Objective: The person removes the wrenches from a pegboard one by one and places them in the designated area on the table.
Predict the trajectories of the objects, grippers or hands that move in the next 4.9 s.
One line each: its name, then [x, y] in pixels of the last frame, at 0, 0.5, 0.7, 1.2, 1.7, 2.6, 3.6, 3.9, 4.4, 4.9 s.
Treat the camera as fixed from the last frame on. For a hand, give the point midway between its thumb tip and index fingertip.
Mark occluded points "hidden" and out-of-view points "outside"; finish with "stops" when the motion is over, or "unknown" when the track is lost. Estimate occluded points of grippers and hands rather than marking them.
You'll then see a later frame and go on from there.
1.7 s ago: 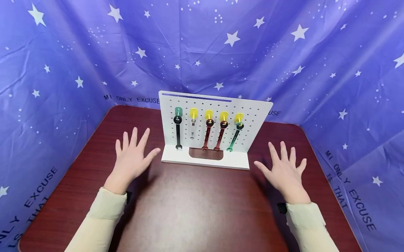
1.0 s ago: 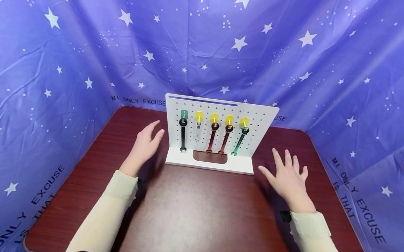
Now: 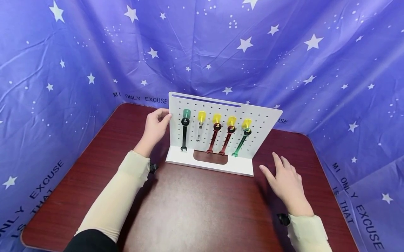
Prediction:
green wrench: [241, 143] [241, 143] [241, 143] [241, 143] [241, 143] [241, 143] [243, 150] [244, 151] stops
right hand: [271, 160] [268, 160] [266, 159] [261, 154] [255, 147] [248, 141] [248, 145] stops

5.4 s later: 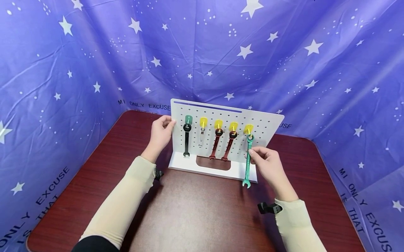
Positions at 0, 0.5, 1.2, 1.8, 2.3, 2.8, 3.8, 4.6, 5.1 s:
green wrench: [248, 161] [249, 162] [249, 162] [249, 161] [249, 161] [250, 161] [254, 166] [257, 169] [258, 171]
right hand: [252, 152] [252, 152] [253, 152] [253, 151] [253, 151] [254, 152] [257, 156] [260, 160] [262, 162]

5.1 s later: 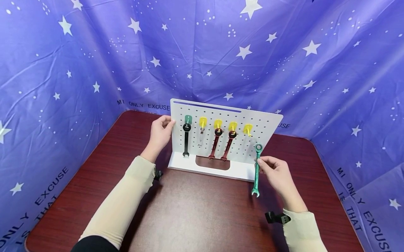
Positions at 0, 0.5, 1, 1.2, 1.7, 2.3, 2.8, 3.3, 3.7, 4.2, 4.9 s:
green wrench: [257, 171] [258, 174] [261, 177] [261, 177] [263, 178] [265, 180] [265, 182] [266, 184] [266, 186] stops
right hand: [261, 161] [261, 164] [264, 167] [265, 167] [266, 169] [268, 170] [268, 172] [269, 174] [269, 176] [269, 178] [269, 180]

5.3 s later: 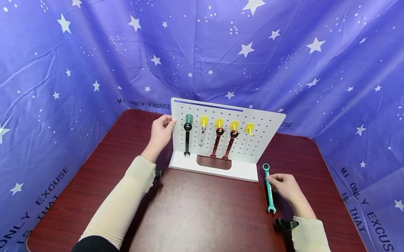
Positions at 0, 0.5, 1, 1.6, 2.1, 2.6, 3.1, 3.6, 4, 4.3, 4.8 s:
right hand: [271, 181] [271, 181] [270, 182] [270, 183] [271, 184] [272, 185] [274, 186] [273, 180] [268, 175] [265, 172] [260, 169]

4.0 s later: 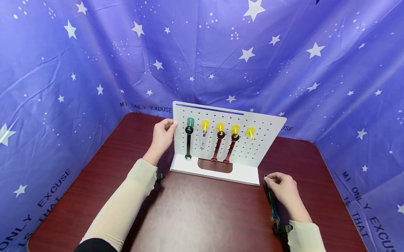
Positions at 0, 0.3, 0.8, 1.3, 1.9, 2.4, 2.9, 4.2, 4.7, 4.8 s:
right hand: [269, 179] [266, 176] [261, 172] [256, 169] [250, 165] [248, 163] [245, 159] [239, 151] [236, 149] [235, 148]

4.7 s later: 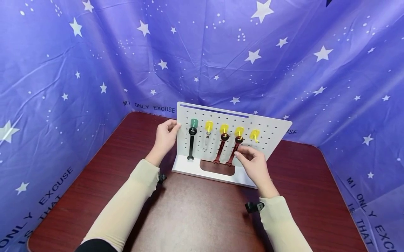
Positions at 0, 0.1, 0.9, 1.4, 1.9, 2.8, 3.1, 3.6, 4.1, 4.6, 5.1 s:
red wrench: [234, 151] [234, 151] [235, 154] [236, 160] [238, 163] [239, 165] [239, 165] [238, 164] [241, 165] [243, 168] [245, 169]
right hand: [240, 151] [239, 151] [239, 153] [240, 156] [241, 159] [242, 159] [242, 159] [242, 159] [244, 160] [247, 162] [249, 164]

